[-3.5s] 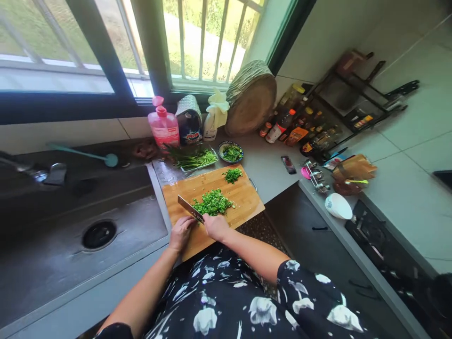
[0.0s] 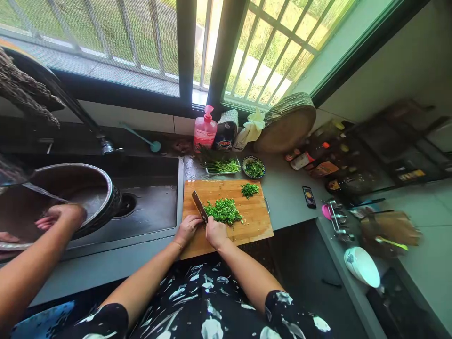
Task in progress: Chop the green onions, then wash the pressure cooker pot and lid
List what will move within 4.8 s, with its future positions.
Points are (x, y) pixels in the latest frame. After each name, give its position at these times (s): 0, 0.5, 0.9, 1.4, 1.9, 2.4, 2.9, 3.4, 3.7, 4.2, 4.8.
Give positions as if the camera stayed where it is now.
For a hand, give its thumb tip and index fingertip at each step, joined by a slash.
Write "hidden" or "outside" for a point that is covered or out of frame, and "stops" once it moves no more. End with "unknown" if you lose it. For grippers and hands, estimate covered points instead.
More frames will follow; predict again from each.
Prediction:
steel cleaver with dark handle: (200, 207) (200, 209) (201, 209) (202, 206) (203, 205) (199, 207) (199, 206) (197, 206) (195, 206) (203, 216) (212, 216)
left hand: (201, 222)/(204, 222) (200, 222)/(203, 222) (201, 222)/(203, 222) (200, 223)/(203, 223) (200, 224)/(203, 223) (198, 222)/(202, 222) (199, 222)/(202, 222) (200, 221)/(201, 222) (198, 222)/(201, 222) (186, 214)/(188, 213) (168, 223)/(166, 221)
right hand: (210, 225)/(210, 223) (210, 227)/(210, 224) (212, 227)/(212, 222) (210, 223)/(210, 219) (209, 223)/(211, 219) (208, 224)/(209, 219) (208, 224)/(210, 219) (207, 223)/(209, 219) (204, 222)/(206, 218) (214, 231)/(215, 226) (227, 228)/(226, 223)

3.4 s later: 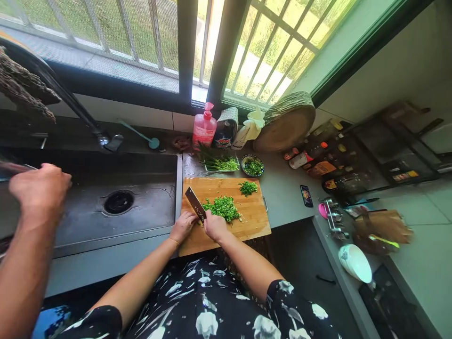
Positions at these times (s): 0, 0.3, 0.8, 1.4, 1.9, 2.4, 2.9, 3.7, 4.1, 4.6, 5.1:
steel cleaver with dark handle: (196, 204) (194, 203) (202, 214) (211, 214) (215, 212) (240, 204) (248, 218) (252, 215) (236, 208) (231, 190) (218, 199)
left hand: (198, 219)/(200, 220) (197, 219)/(199, 220) (185, 212)/(187, 211) (167, 220)/(164, 218) (163, 231)/(159, 230) (169, 225)/(165, 224) (177, 215)/(173, 214) stops
right hand: (206, 221)/(208, 216) (203, 220)/(205, 216) (213, 229)/(214, 224) (226, 226)/(225, 221) (231, 219)/(230, 216) (247, 217)/(245, 217) (253, 229)/(251, 226) (250, 234)/(249, 234) (238, 223)/(237, 223) (240, 202)/(238, 202) (233, 197)/(230, 196)

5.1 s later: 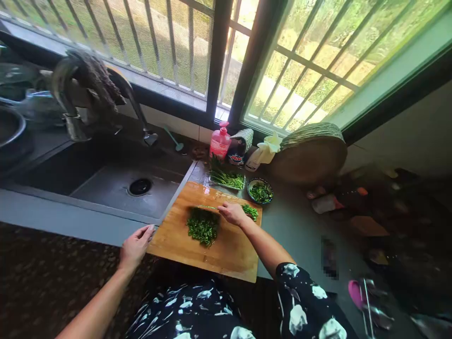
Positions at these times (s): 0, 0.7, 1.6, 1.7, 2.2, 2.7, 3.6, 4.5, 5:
steel cleaver with dark handle: (204, 209) (202, 240) (200, 220) (204, 212) (202, 211) (205, 215) (207, 215) (207, 211) (205, 209)
left hand: (154, 225)/(155, 225) (158, 211)/(158, 210) (154, 222)/(155, 221) (156, 219)/(156, 217) (189, 194)/(186, 191) (192, 198)/(191, 195) (194, 195)/(194, 194) (197, 191)/(196, 191) (196, 188)/(195, 191)
right hand: (220, 213)/(219, 211) (223, 239)/(224, 238) (221, 221)/(222, 221) (223, 216)/(224, 216) (217, 212)/(217, 210) (229, 218)/(230, 216) stops

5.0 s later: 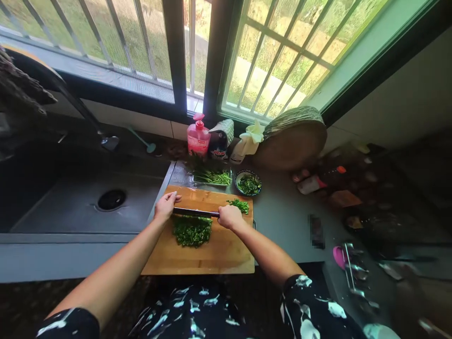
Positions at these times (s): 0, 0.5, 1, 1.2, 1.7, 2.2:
steel cleaver with dark handle: (194, 213) (195, 218) (193, 225) (191, 218) (193, 221) (194, 231)
left hand: (179, 192)/(180, 194) (177, 198)/(177, 199) (174, 202)/(173, 203) (174, 199)/(174, 200) (172, 201)/(173, 204) (175, 208)/(175, 209)
right hand: (222, 217)/(223, 215) (221, 220)/(222, 218) (219, 221)/(220, 220) (219, 218)/(221, 215) (220, 223)/(221, 221) (221, 227)/(223, 225)

